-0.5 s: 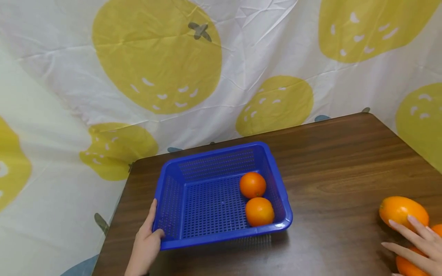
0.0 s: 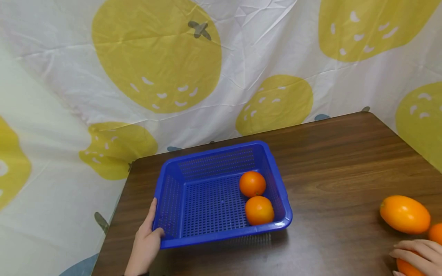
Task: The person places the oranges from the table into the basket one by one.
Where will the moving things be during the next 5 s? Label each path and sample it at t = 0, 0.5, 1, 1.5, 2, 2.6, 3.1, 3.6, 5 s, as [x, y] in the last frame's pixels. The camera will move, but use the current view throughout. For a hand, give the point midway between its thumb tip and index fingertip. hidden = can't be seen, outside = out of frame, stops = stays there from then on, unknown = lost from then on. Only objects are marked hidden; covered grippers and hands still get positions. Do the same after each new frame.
orange: [416, 265] [415, 264] [416, 263] [409, 258] [394, 242] [353, 226] [319, 207] [294, 199] [241, 197]
right hand: [375, 256] [371, 253] [371, 254] [367, 249] [351, 234] [319, 225] [290, 208] [270, 201] [223, 200]

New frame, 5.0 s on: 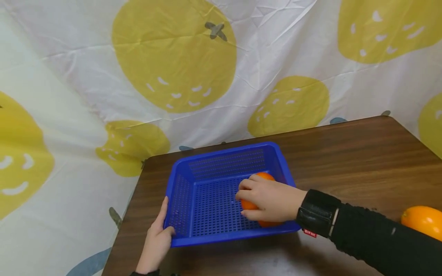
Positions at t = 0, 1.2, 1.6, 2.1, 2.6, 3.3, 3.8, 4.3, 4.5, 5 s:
orange: [253, 199] [238, 204] [238, 208] [239, 214] [240, 217] stops
right hand: [234, 202] [220, 206] [222, 210] [220, 217] [222, 222] [222, 223] [221, 221] [221, 214] [221, 211] [224, 205]

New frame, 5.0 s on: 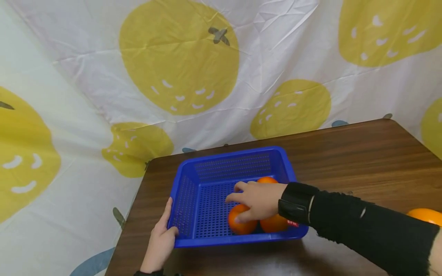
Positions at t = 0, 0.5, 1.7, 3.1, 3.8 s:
right hand: [226, 206] [237, 202] [264, 200] [315, 191] [354, 190]

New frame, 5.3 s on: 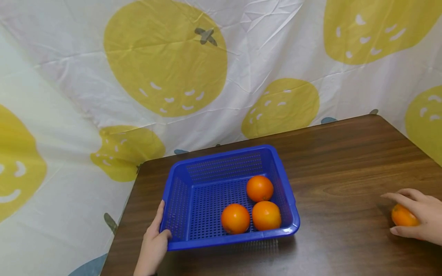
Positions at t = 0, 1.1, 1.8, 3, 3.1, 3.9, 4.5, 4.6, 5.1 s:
orange: [414, 219] [413, 220] [411, 219] [376, 198] [371, 196] [343, 184] [319, 176] [316, 174] [299, 169]
right hand: [370, 205] [372, 213] [371, 212] [343, 196] [340, 194] [319, 186] [299, 178] [298, 177] [283, 173]

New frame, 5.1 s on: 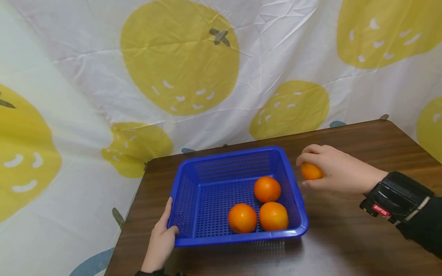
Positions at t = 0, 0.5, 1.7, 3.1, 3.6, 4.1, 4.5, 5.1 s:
orange: [316, 169] [294, 166] [262, 172] [239, 182] [237, 186] [239, 188] [239, 191] [239, 192]
right hand: [291, 175] [274, 171] [245, 178] [222, 185] [220, 188] [222, 192] [223, 194] [225, 196]

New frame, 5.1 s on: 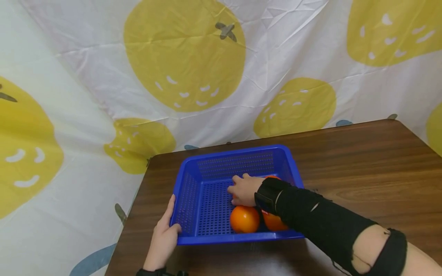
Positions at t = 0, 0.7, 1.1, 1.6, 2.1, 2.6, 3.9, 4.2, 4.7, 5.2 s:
right hand: [228, 194] [226, 190] [227, 183] [234, 179] [243, 176] [259, 173] [303, 173] [317, 175] [344, 183] [357, 188]

